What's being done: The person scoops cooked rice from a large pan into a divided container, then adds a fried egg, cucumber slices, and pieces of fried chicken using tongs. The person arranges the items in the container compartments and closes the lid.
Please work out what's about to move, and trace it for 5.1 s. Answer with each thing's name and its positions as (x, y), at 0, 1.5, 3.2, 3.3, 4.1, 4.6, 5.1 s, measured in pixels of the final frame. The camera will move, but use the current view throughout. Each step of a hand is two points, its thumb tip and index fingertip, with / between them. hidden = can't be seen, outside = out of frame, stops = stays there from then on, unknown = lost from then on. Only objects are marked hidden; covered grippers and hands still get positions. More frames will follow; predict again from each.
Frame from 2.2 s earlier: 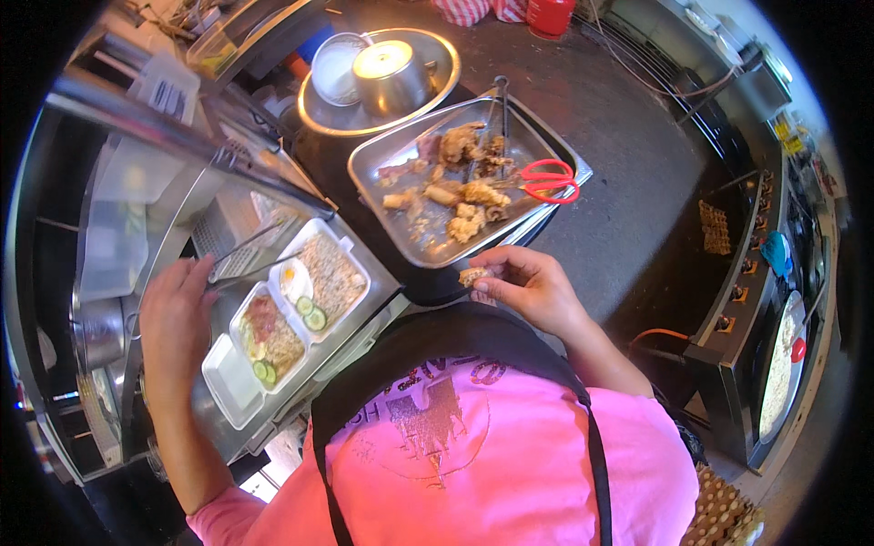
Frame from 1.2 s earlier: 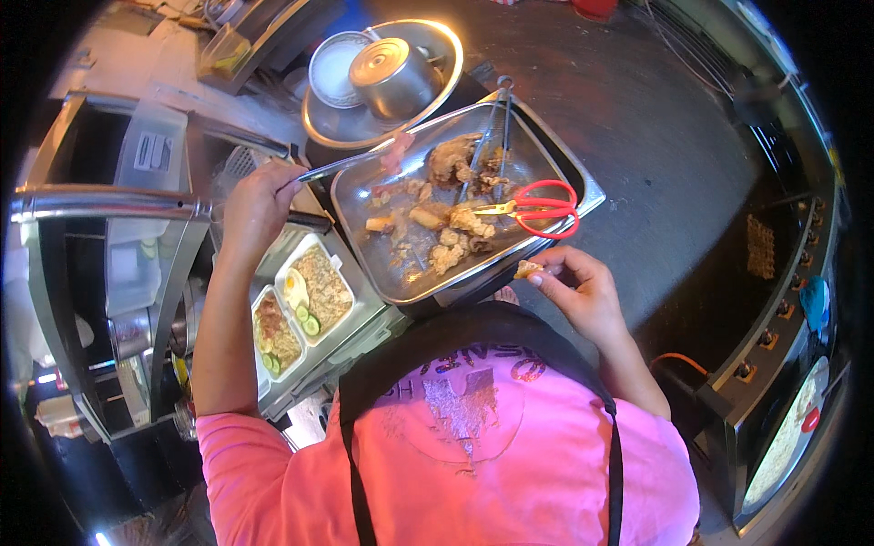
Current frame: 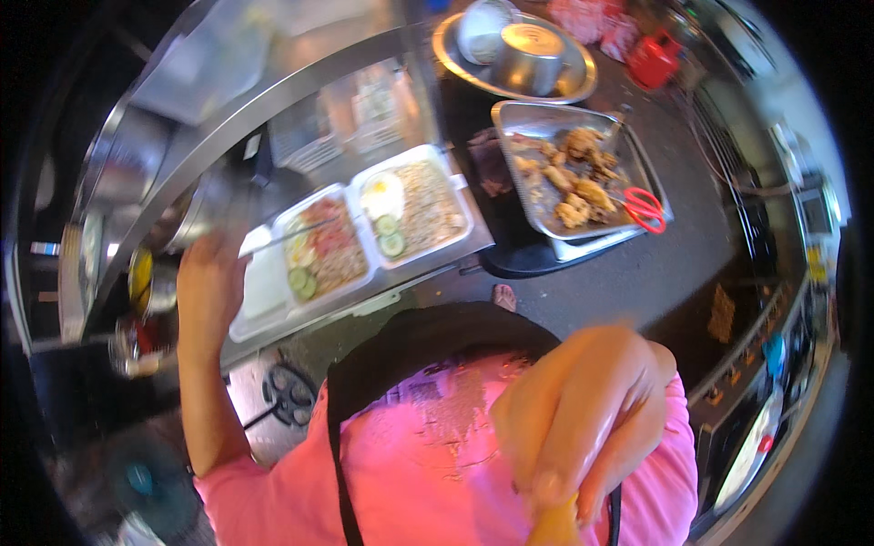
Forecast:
metal tongs with dark grips: (280, 240) (448, 201) (362, 269) (363, 270) (363, 271) (348, 276) (351, 276)
left hand: (240, 258)/(242, 224) (424, 244)/(410, 210) (348, 309)/(333, 282) (348, 310)/(333, 282) (349, 308)/(334, 281) (335, 315)/(320, 288) (338, 313)/(324, 286)
right hand: (588, 513)/(559, 500) (610, 107)/(592, 66) unknown

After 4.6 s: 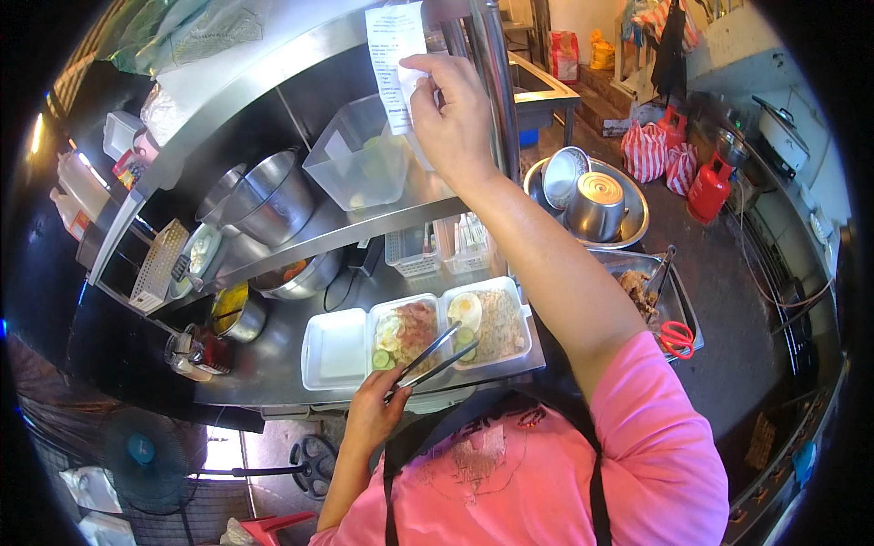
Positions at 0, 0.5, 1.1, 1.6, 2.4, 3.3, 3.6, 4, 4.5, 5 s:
metal tongs with dark grips: (426, 364) (428, 365) (430, 367) (433, 367) (364, 359) (385, 365) (384, 361) (377, 368) (307, 297) (405, 91)
white paper order slip: (397, 66) (403, 66) (405, 81) (410, 84) hidden (401, 3) stops
left hand: (408, 391)/(402, 367) (411, 390)/(405, 367) (408, 392)/(404, 368) (410, 392)/(405, 368) (352, 388)/(342, 370) (372, 393)/(362, 374) (370, 391)/(360, 372) (362, 397)/(353, 377) (289, 343)/(276, 312) (375, 120)/(368, 101)
right hand: (423, 83)/(415, 67) (433, 84)/(429, 70) (432, 88)/(428, 71) (436, 84)/(437, 69) (449, 87)/(449, 68) (485, 284)/(480, 279) (494, 308)/(458, 281) (493, 338)/(457, 313) (497, 368)/(475, 320) (553, 403)/(552, 350)

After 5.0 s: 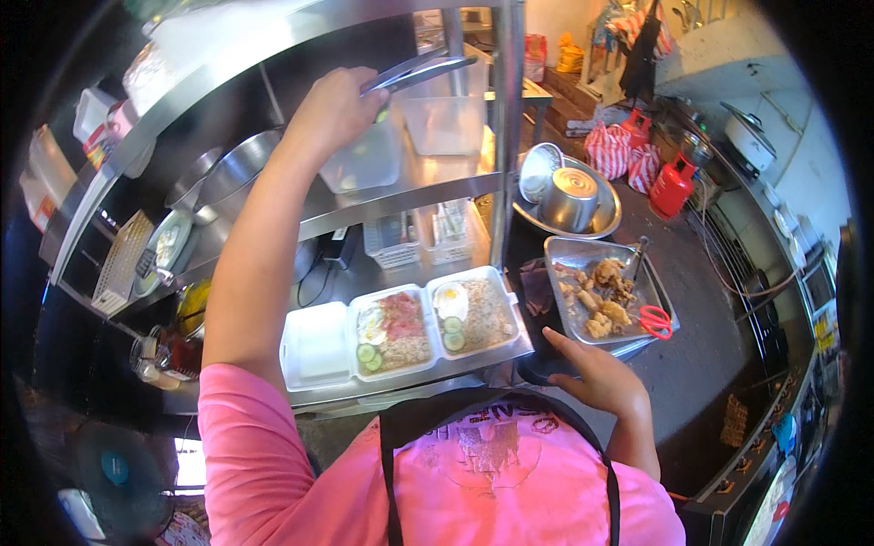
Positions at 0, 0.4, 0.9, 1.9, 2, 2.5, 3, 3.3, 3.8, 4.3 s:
metal tongs with dark grips: (414, 72) (431, 82) (423, 83) hidden hidden hidden hidden hidden hidden hidden
left hand: (382, 98)/(372, 80) (403, 97)/(393, 81) (400, 89)/(384, 63) (541, 376)/(546, 359) (584, 384)/(594, 372) (723, 414)/(728, 408) (744, 365)/(746, 363) (749, 335)/(749, 330) (608, 474)/(601, 467) outside
right hand: (555, 384)/(550, 332) (602, 379)/(603, 329) (622, 335)/(607, 283) (635, 415)/(646, 345) (682, 425)/(699, 376) (728, 465)/(748, 446) (720, 449)/(732, 445) (727, 392)/(728, 386) (654, 355)/(644, 338) (485, 451)/(468, 440)

